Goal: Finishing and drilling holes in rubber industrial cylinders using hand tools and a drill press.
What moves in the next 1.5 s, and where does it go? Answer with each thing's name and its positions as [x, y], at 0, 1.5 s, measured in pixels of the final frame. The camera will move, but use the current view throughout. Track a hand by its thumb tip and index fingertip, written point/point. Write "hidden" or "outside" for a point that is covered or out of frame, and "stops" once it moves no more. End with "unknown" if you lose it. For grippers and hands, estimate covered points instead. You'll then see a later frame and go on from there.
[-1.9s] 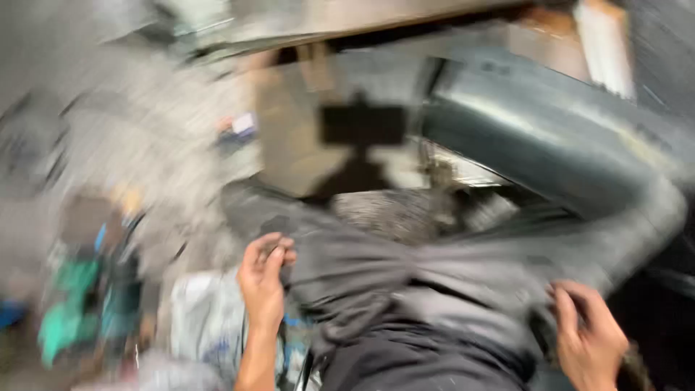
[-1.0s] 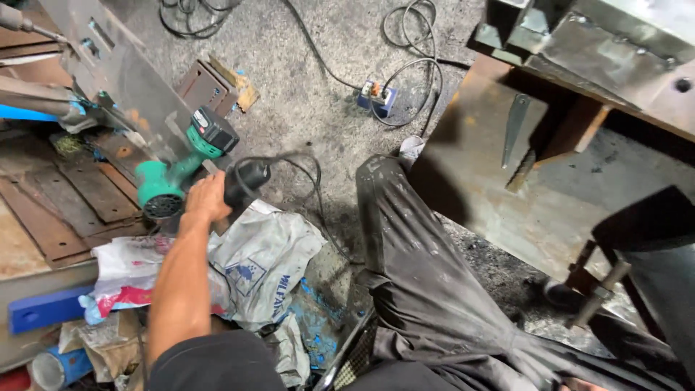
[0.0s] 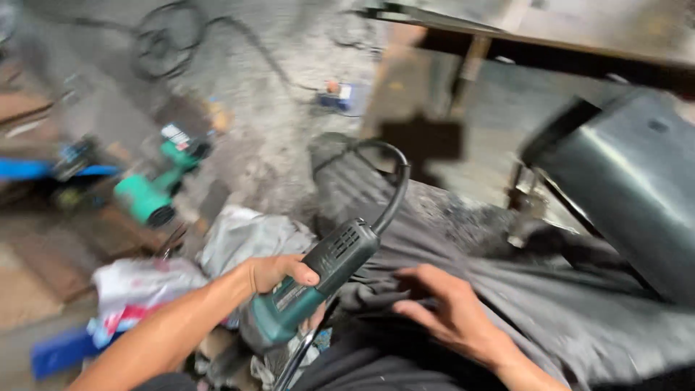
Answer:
teal corded die grinder: [304, 285] outside
left hand: [309, 287]/[321, 309] outside/[672, 386]
right hand: [403, 312]/[403, 285] outside

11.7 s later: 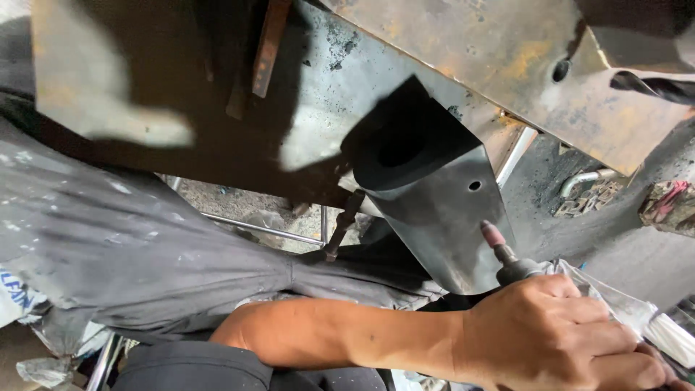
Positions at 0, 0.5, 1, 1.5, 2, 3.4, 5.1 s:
teal corded die grinder: [532, 285] outside outside outside outside outside outside
small dark flat strip: hidden hidden hidden [162, 316] [158, 352] [300, 270] hidden
left hand: [614, 372]/[628, 361] [439, 367]/[436, 362] outside outside outside [28, 282]/[2, 260] outside

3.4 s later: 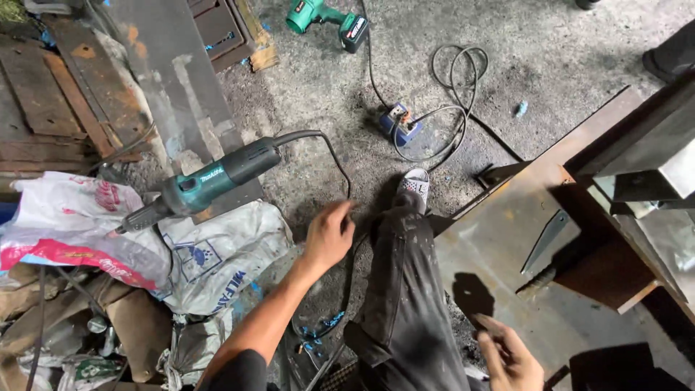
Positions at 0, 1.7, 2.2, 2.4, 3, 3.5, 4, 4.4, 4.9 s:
green cordless blower: [326, 16] [326, 16] [295, 6] [322, 6] [404, 79] [313, 145] [402, 288] [449, 356] outside
left hand: [348, 219]/[354, 201] [367, 80]/[345, 65] [336, 50]/[310, 19] [347, 19]/[327, 9] [343, 147]/[357, 111] [372, 252]/[343, 192] [379, 388]/[376, 318] outside/[387, 362] outside/[436, 380]

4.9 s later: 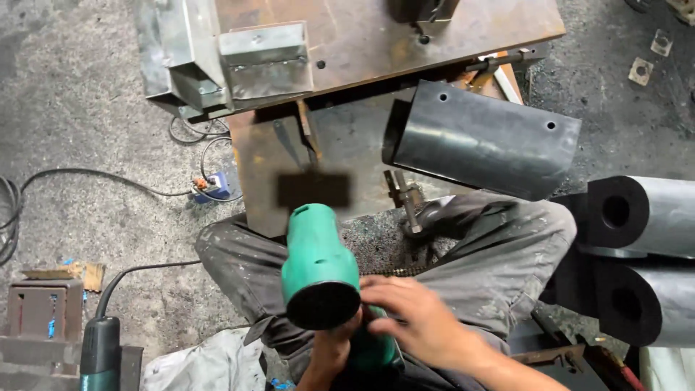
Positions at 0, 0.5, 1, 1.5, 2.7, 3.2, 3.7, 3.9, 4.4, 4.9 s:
green cordless blower: [331, 288] [280, 280] [262, 176] [257, 155] [249, 152] [247, 154] [245, 234] [250, 233] [252, 162] [251, 139]
black rubber cylinder with drilled holes: [483, 139] [491, 147] [487, 145] [490, 142] [476, 147] [476, 141] [453, 155] [456, 153] [467, 142] [478, 120]
left hand: [349, 314]/[348, 290] [304, 273]/[294, 250] [283, 178]/[246, 176] [269, 153]/[231, 140] [374, 201]/[370, 190] [268, 152]/[221, 144] [270, 239]/[225, 229] [277, 245]/[229, 232] [272, 168]/[228, 156] [277, 143]/[250, 129]
right hand: [385, 307]/[379, 276] [560, 158]/[574, 159] [556, 157]/[562, 150] [560, 158]/[551, 155] [452, 177]/[496, 144] [456, 168]/[497, 137] [483, 166]/[487, 168] [478, 162]/[482, 161] [478, 163]/[503, 148] [504, 146]/[532, 124]

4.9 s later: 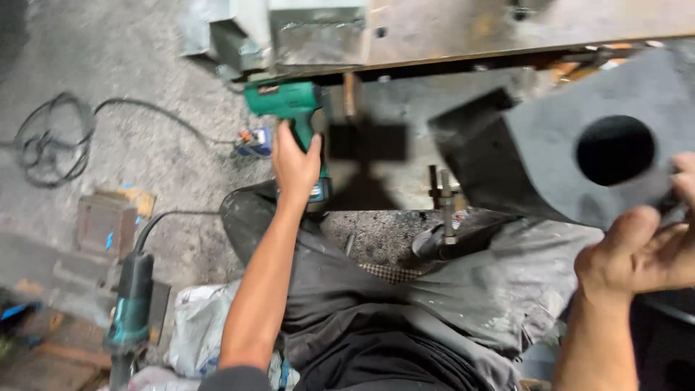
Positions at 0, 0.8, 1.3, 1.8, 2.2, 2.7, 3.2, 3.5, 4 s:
green cordless blower: [295, 128] [306, 147] stops
black rubber cylinder with drilled holes: [570, 147] [538, 170] [474, 191] [537, 186] [532, 169] [564, 206] [532, 206] [551, 203] [596, 203]
left hand: [321, 135]/[295, 118] [608, 279]/[587, 232] [512, 270]/[463, 232] [431, 206]/[424, 188] [410, 188]/[416, 176] [416, 194]/[388, 175] [445, 214]/[432, 200] [483, 226]/[463, 205] [687, 306]/[635, 251]
right hand: [599, 198]/[651, 173] [585, 205]/[564, 182] [573, 179]/[542, 177] [690, 196]/[660, 213] [687, 184]/[677, 199] outside [676, 205]/[653, 226] [691, 214]/[646, 225] outside/[670, 167]

